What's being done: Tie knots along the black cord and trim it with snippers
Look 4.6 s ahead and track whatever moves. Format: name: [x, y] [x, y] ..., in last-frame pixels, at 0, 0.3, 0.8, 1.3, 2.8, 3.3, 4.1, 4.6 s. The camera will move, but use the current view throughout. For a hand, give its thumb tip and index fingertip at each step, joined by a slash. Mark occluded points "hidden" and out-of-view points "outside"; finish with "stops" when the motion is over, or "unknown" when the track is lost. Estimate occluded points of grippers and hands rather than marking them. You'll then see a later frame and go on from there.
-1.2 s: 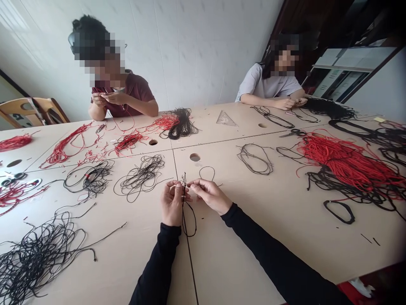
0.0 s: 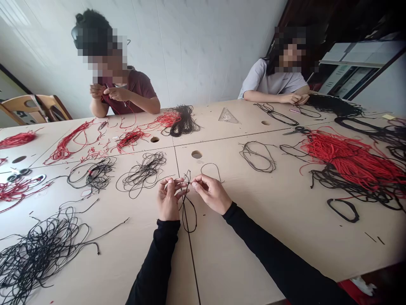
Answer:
looped black cord: [187, 200] [188, 200] [190, 199] [188, 200] [188, 200] [185, 199] [192, 207] [190, 205]
left hand: [174, 178]/[172, 181] [172, 178]/[172, 181] [187, 181]/[190, 183] [184, 180]/[185, 185] [189, 182]/[188, 187] [186, 181]/[183, 187] [203, 193]/[195, 199] [195, 184]/[190, 191]
right hand: [194, 184]/[193, 187] [194, 183]/[193, 187] [194, 182]/[193, 185] [193, 184]/[191, 186] [194, 184]/[193, 189] [205, 174]/[202, 171] [219, 162]/[218, 155] [209, 169]/[209, 173]

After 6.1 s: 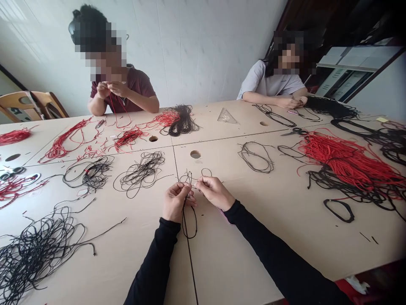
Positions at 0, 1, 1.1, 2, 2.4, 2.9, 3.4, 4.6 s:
left hand: [193, 184]/[190, 188] [199, 189]/[198, 195] [200, 189]/[197, 194] [196, 187]/[192, 192] [196, 188]/[192, 192] [192, 185]/[190, 188] [192, 184]/[191, 187] [189, 182]/[188, 187]
right hand: [194, 183]/[200, 192] [192, 185]/[192, 187] [194, 181]/[195, 184] [194, 182]/[188, 180] [197, 182]/[194, 174] [196, 182]/[193, 174] [194, 185]/[192, 176] [191, 188]/[191, 189]

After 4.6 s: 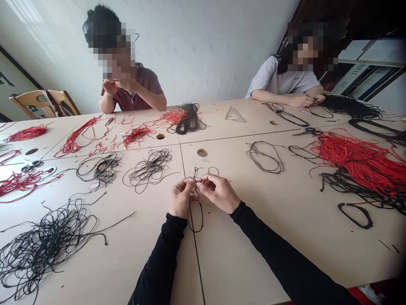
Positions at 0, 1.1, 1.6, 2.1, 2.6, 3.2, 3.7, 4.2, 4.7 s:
left hand: [196, 179]/[195, 184] [182, 174]/[180, 178] [186, 175]/[186, 177] [200, 181]/[197, 182] [198, 180]/[195, 182] [197, 179]/[196, 182] [200, 180]/[198, 184] [195, 178]/[193, 183] [192, 176]/[194, 182]
right hand: [199, 185]/[198, 186] [204, 179]/[206, 187] [200, 181]/[199, 184] [202, 177]/[201, 184] [200, 182]/[198, 183] [201, 180]/[201, 183] [202, 177]/[199, 179] [201, 180]/[199, 183] [201, 180]/[200, 183]

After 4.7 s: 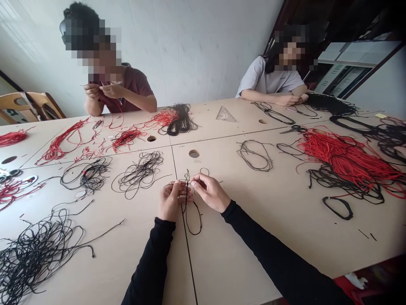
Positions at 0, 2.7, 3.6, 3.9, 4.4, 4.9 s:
right hand: [192, 183]/[191, 185] [197, 176]/[195, 188] [191, 180]/[190, 186] stops

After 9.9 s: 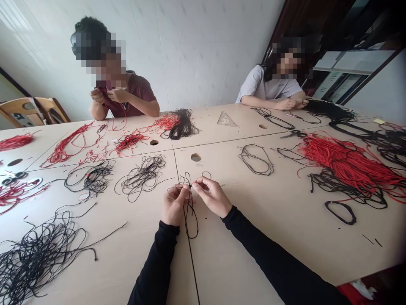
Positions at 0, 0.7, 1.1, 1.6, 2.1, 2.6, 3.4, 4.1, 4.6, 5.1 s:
looped black cord: [191, 204] [192, 205] [192, 205] [192, 204] [191, 207] [189, 204] [188, 204] [183, 200] [188, 206] [187, 205]
left hand: [189, 185]/[189, 188] [192, 186]/[192, 189] [193, 186]/[190, 189] [190, 184]/[189, 188] [195, 187]/[192, 190] [189, 184]/[190, 187] [186, 183]/[184, 187] [176, 180]/[176, 186] [199, 193]/[196, 199] [193, 189]/[192, 195]
right hand: [194, 183]/[192, 187] [194, 184]/[194, 189] [194, 184]/[194, 190] [192, 185]/[193, 189] [192, 185]/[191, 187] [194, 185]/[191, 187] [193, 184]/[193, 189] [197, 182]/[197, 188] [192, 189]/[188, 190] [218, 168]/[220, 176]

